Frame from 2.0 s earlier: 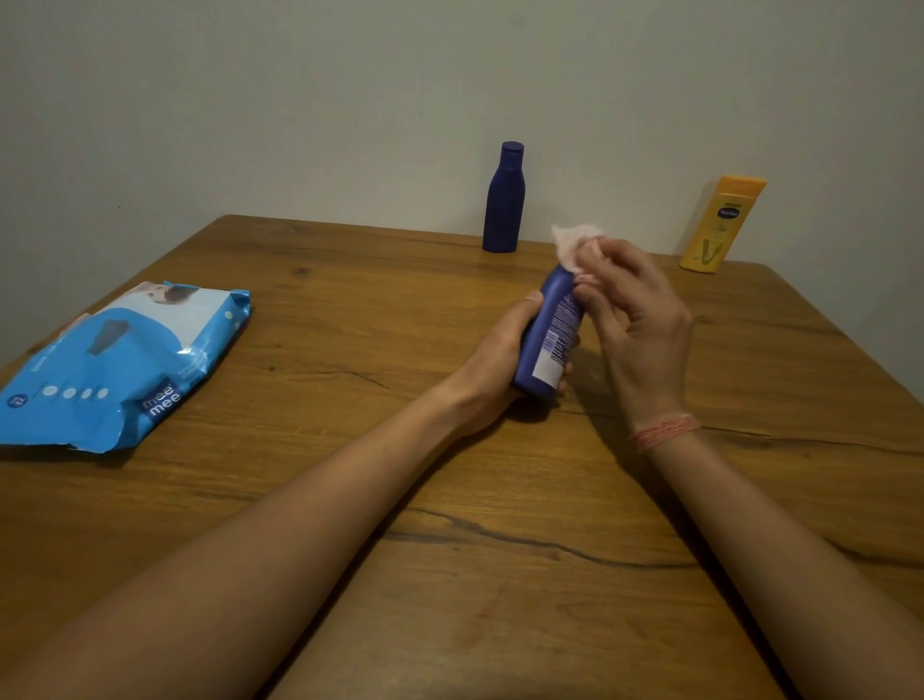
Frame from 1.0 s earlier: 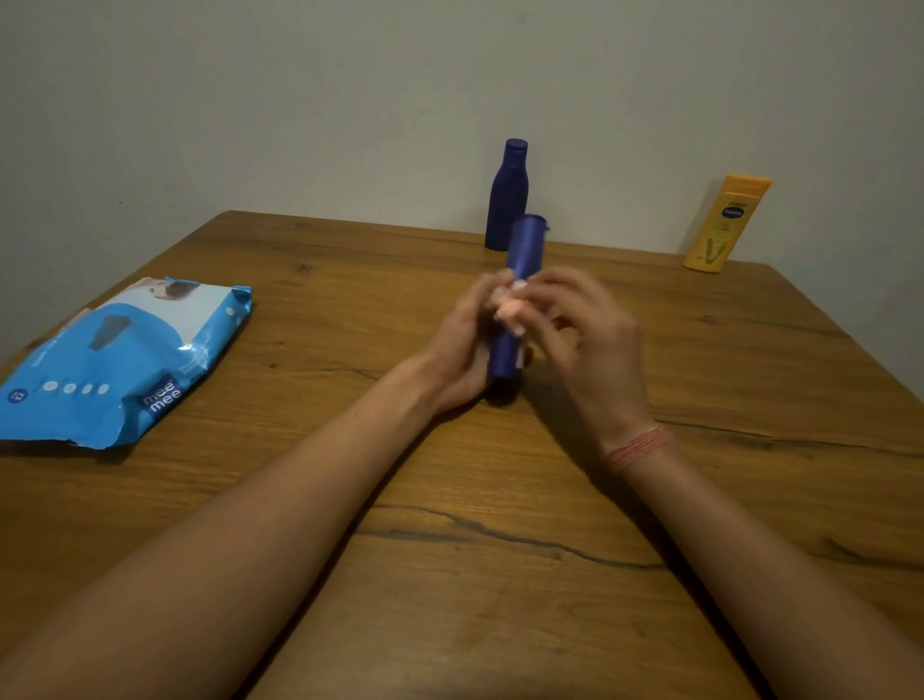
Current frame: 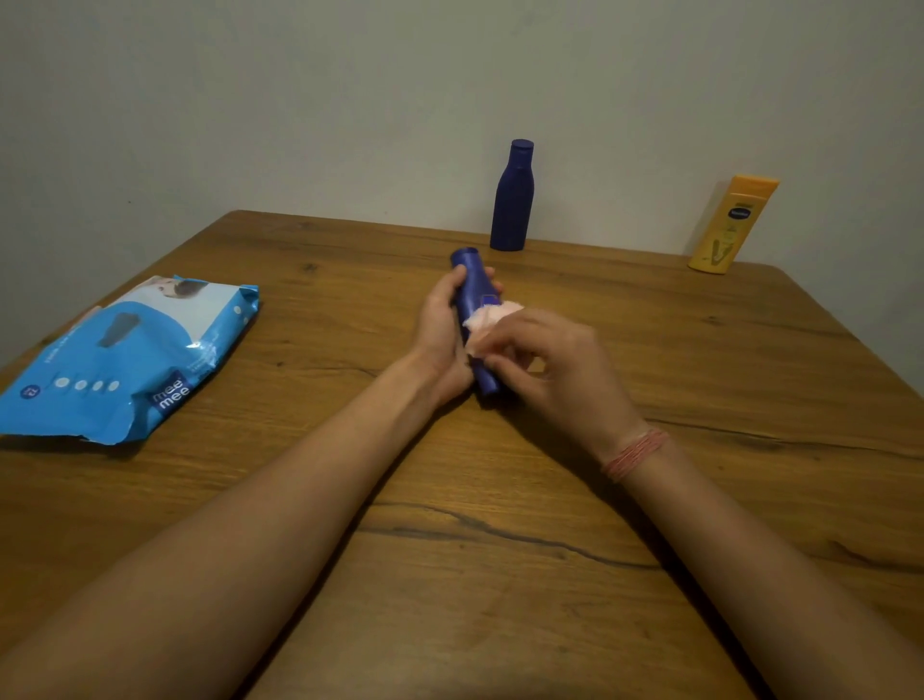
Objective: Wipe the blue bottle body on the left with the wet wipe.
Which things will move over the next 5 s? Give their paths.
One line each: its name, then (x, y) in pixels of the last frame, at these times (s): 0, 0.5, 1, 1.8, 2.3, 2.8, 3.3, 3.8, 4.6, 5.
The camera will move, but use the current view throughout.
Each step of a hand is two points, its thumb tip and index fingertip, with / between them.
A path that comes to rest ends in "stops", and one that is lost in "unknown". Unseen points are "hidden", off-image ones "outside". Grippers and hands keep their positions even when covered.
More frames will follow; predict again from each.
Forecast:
blue Nivea lotion bottle: (479, 318) (469, 310) (481, 315) (470, 306) (443, 288) (519, 339) (531, 293) (521, 292) (524, 301) (531, 306)
pale pink wet wipe: (489, 320) (473, 345) (483, 335) (477, 336) (480, 322) (511, 414) (565, 311) (565, 313) (531, 297) (538, 311)
left hand: (477, 267)/(504, 276) (467, 261)/(491, 274) (487, 261)/(509, 278) (474, 256)/(497, 269) (440, 234)/(440, 255) (528, 269)/(536, 273) (556, 261)/(551, 266) (532, 267)/(511, 263) (514, 282)/(539, 281) (513, 277)/(534, 269)
right hand: (489, 362)/(478, 343) (495, 364)/(469, 338) (501, 348)/(489, 318) (494, 358)/(470, 318) (492, 358)/(479, 292) (504, 403)/(481, 358) (511, 369)/(525, 329) (511, 352)/(533, 298) (516, 312)/(533, 253) (502, 340)/(538, 263)

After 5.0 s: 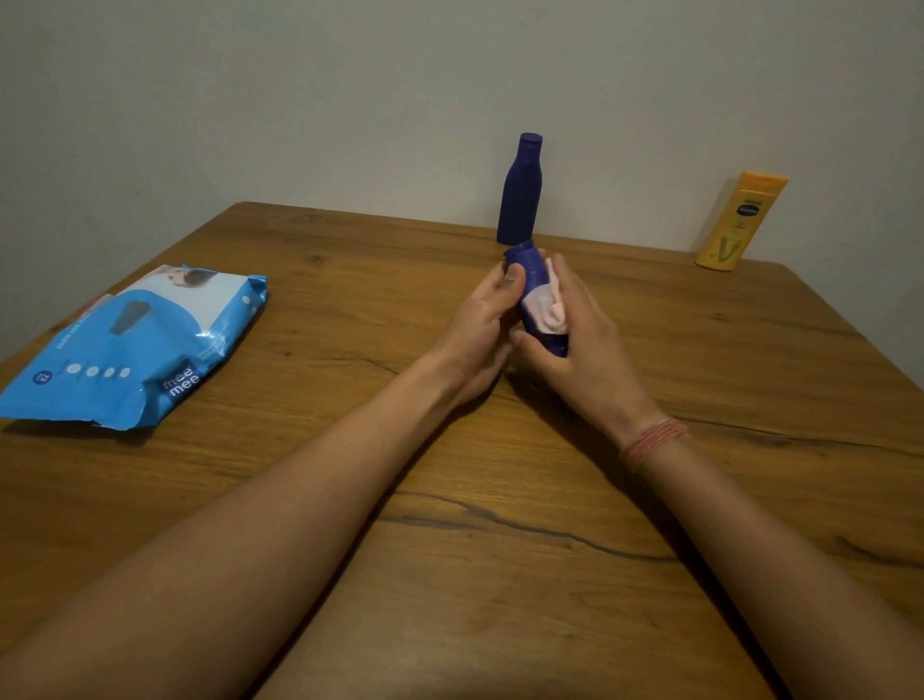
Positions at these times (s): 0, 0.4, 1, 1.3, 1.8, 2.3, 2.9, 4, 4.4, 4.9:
blue Nivea lotion bottle: (539, 300) (565, 345) (529, 298) (511, 288) (573, 308) (552, 299) (537, 292) (455, 309) (451, 303) (442, 300)
pale pink wet wipe: (546, 305) (531, 355) (565, 315) (523, 306) (555, 305) (571, 292) (554, 311) (523, 319) (485, 305) (475, 314)
left hand: (521, 271)/(542, 263) (534, 275)/(567, 266) (506, 257)/(502, 229) (503, 264)/(477, 245) (538, 298)/(539, 281) (515, 276)/(515, 290) (506, 261)/(512, 246) (421, 259)/(441, 269) (410, 265)/(438, 279) (400, 264)/(427, 273)
right hand: (509, 333)/(546, 257) (530, 366)/(506, 350) (526, 326)/(533, 286) (534, 317)/(533, 267) (585, 324)/(572, 264) (595, 321)/(586, 249) (563, 315)/(556, 279) (521, 324)/(524, 310) (497, 328)/(495, 301) (480, 347)/(475, 328)

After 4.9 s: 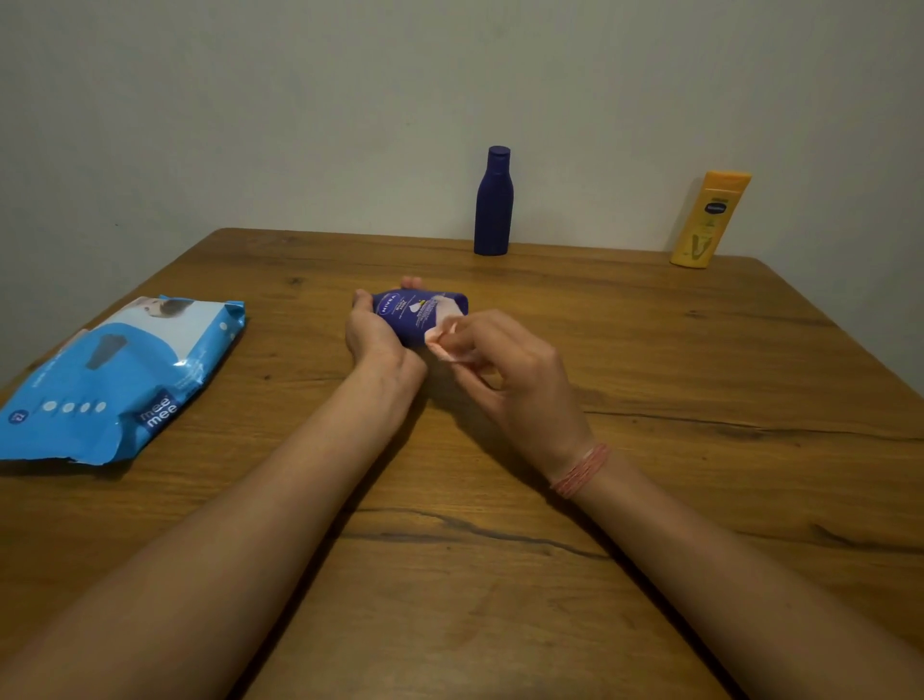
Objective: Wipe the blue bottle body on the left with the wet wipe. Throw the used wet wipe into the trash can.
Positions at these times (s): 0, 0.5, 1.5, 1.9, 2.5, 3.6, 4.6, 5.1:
blue Nivea lotion bottle: (414, 315) (500, 344) (356, 241) (280, 199) (252, 194) (258, 202) stops
pale pink wet wipe: (445, 328) (502, 288) (482, 328) (486, 335) (485, 337) (511, 313) (504, 335) (507, 341)
left hand: (375, 281)/(403, 289) (475, 266)/(494, 248) (339, 199)/(328, 168) (262, 163)/(250, 139) (237, 164)/(222, 134) (490, 300)/(498, 270) (493, 332)/(498, 319) (496, 335)/(497, 324)
right hand: (451, 359)/(446, 340) (511, 313)/(500, 284) (497, 346)/(482, 324) (491, 343)/(478, 322) (488, 347)/(473, 325) (520, 314)/(524, 299) (508, 330)/(508, 322) (508, 331)/(512, 328)

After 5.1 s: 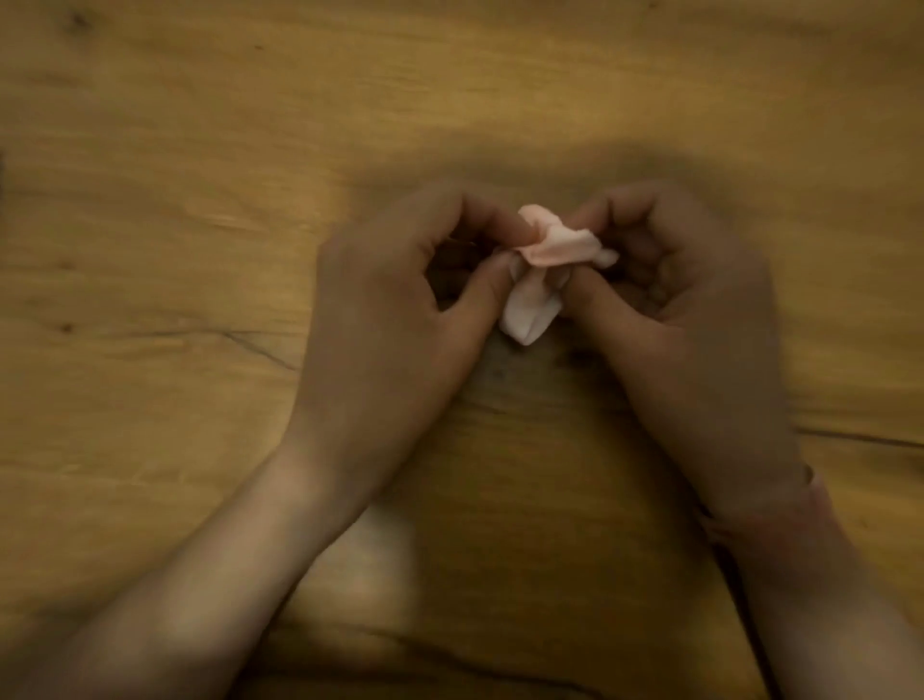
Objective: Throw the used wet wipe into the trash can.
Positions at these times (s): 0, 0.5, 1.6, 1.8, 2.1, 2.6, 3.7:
pale pink wet wipe: (547, 267) (500, 676) hidden hidden hidden outside (297, 306)
left hand: (524, 248)/(529, 221) (401, 573)/(389, 575) unknown

